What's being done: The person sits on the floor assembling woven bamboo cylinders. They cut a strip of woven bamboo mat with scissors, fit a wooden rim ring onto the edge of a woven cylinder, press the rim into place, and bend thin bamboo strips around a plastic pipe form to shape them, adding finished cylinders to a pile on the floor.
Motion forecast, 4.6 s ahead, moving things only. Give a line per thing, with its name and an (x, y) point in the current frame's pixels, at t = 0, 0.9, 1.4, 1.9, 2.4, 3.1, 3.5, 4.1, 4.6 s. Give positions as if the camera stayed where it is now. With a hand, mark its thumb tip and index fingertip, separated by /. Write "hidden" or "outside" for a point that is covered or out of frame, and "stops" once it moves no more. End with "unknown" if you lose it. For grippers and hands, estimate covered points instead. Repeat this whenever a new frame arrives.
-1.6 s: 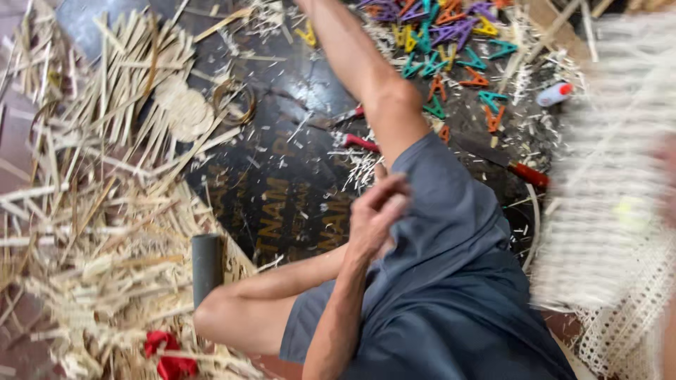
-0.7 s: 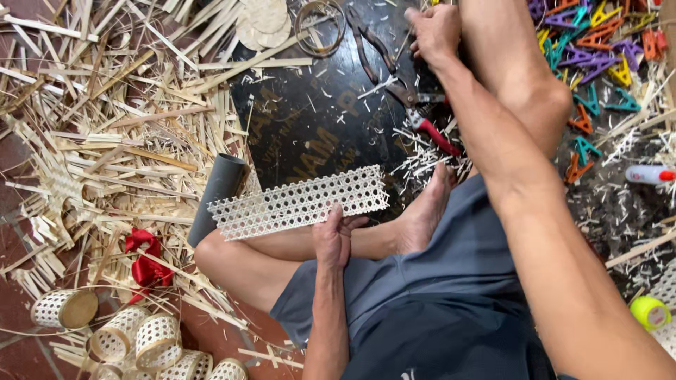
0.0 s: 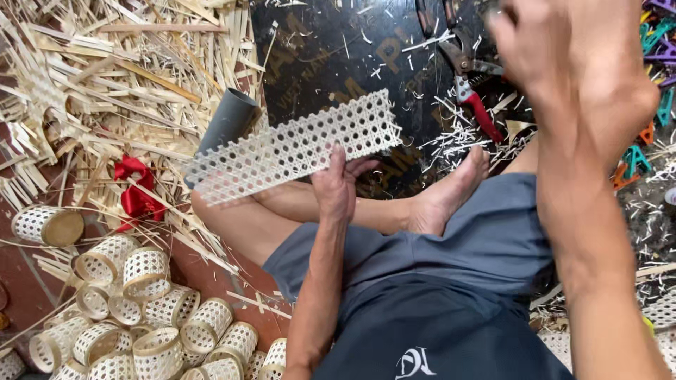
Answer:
woven bamboo mat strip: (294, 148) (293, 176) (317, 159) (349, 144) (429, 150) (401, 174) (407, 172) (394, 173) (403, 184)
dark metal scissors: hidden hidden hidden (560, 287) (543, 264) (535, 233) (528, 228) (518, 229) (530, 230)
left hand: (337, 150)/(344, 141) (359, 168)/(364, 150) (357, 154)/(365, 136) (399, 145)/(413, 119) (521, 173)/(544, 153) (491, 184)/(503, 161) (487, 185)/(500, 165) (475, 179)/(491, 159) (488, 195)/(502, 184)

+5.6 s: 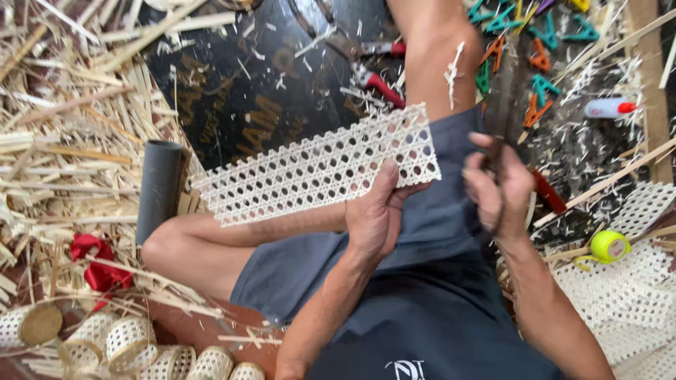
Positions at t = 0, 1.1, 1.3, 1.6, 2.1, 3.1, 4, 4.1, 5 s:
woven bamboo mat strip: (317, 167) (392, 141) (422, 164) (394, 182) (332, 189) (327, 201) (316, 193) (316, 193) (316, 181)
left hand: (389, 165)/(397, 143) (330, 156)/(396, 129) (334, 124)/(369, 112) (358, 125)/(371, 113) (319, 191)/(318, 165) (348, 232)/(307, 172) (320, 191)/(311, 169) (319, 190)/(311, 169) (317, 182)/(310, 162)
right hand: (468, 173)/(475, 149) (459, 209)/(452, 187) (426, 263)/(412, 250) (438, 276)/(412, 273) (343, 178)/(347, 174) (335, 198)/(326, 198) (335, 184)/(324, 190) (335, 183)/(323, 188) (328, 176)/(323, 188)

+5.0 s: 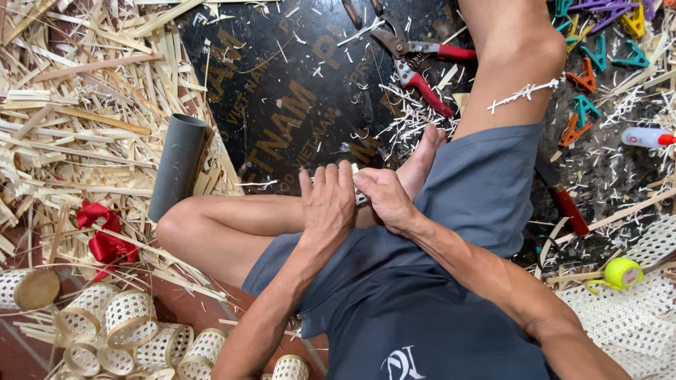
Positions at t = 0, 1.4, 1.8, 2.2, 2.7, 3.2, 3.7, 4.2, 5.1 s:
woven bamboo mat strip: (343, 182) (318, 189) (311, 188) (307, 182) (304, 180) (298, 182) (339, 165) stops
bamboo rim ring: outside outside outside outside outside (375, 10) (437, 41) (433, 106) (451, 96)
left hand: (345, 183)/(341, 162) (338, 217)/(299, 160) (320, 210)/(291, 156) (325, 215)/(284, 153) (325, 210)/(281, 154) (319, 207)/(270, 157) (356, 194)/(313, 138) (359, 194)/(312, 141) (362, 196)/(312, 146)
right hand: (355, 178)/(348, 189) (332, 184)/(322, 185) (321, 176)/(310, 178) (309, 170)/(303, 180) outside unknown

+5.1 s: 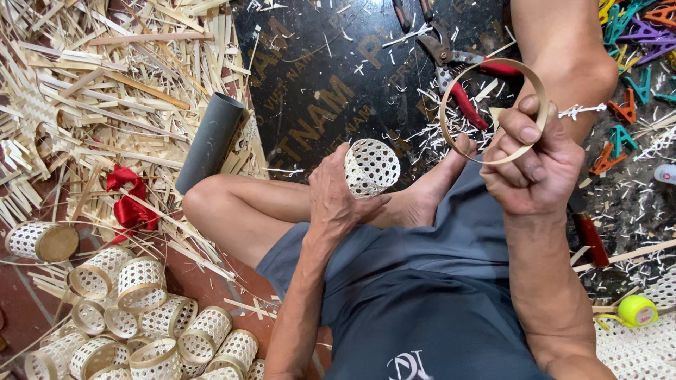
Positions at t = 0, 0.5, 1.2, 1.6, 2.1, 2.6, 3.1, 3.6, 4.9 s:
woven bamboo mat strip: (370, 168) (368, 164) (377, 156) (384, 152) (381, 154) (366, 97) (368, 107) stops
bamboo rim ring: (493, 111) (456, 115) (385, 145) (405, 139) (383, 145) (368, 96) (367, 103) (368, 107) (379, 128)
left hand: (385, 199)/(345, 143) (385, 198)/(343, 140) (385, 182)/(360, 128) (388, 183)/(369, 124) (388, 180)/(354, 138) (372, 134)/(335, 103) (341, 108)/(341, 93) (342, 96)/(352, 84) (340, 113)/(340, 98)
right hand: (557, 110)/(532, 117) (507, 126)/(495, 123) (394, 160)/(390, 153) (394, 169)/(390, 156) (385, 176)/(407, 126) (376, 124)/(377, 63) (382, 93)/(375, 67) (370, 80)/(369, 74) (399, 89)/(392, 87)

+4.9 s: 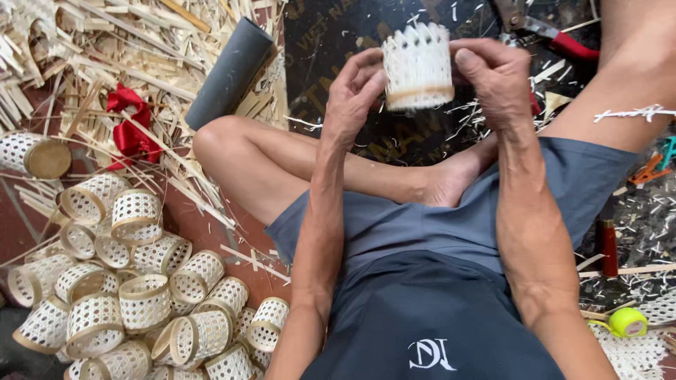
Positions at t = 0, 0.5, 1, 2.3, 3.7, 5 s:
woven bamboo mat strip: (418, 69) (405, 66) (405, 66) (405, 68) (401, 86) (411, 80)
bamboo rim ring: (419, 96) (404, 73) (404, 73) hidden hidden hidden
left hand: (381, 71)/(382, 54) (360, 77)/(364, 53) (339, 44)/(342, 28) (386, 68)/(376, 45) (376, 80)/(389, 46) (378, 88)/(378, 78)
right hand: (456, 54)/(447, 50) (456, 50)/(453, 40) outside (431, 41)/(435, 31) (418, 59)/(414, 55) (441, 64)/(439, 64)

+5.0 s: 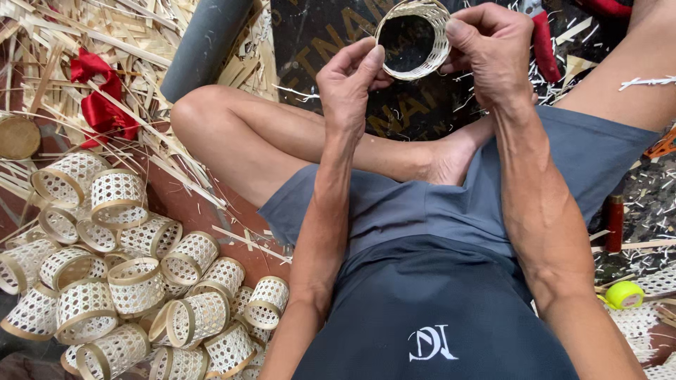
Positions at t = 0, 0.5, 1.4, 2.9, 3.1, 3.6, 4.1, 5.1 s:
woven bamboo mat strip: (413, 40) (414, 41) (415, 39) (413, 98) (408, 113) (408, 90) (402, 88) (401, 87)
bamboo rim ring: hidden hidden hidden (401, 125) (389, 123) (413, 75) hidden hidden
bamboo rim ring: (412, 38) (414, 24) (414, 22) (435, 64) (440, 96) hidden hidden hidden
left hand: (376, 51)/(376, 39) (385, 17)/outside (401, 3)/(396, 11) (391, 86)/(411, 54) (381, 95)/(401, 68) (390, 71)/(381, 31) (390, 55)/(388, 58) (396, 51)/(393, 56)
right hand: (449, 21)/(446, 21) (427, 27)/(449, 5) outside (459, 66)/(454, 52) (473, 66)/(462, 45) (441, 68)/(445, 67) (419, 58)/(421, 50) (422, 60)/(422, 55)

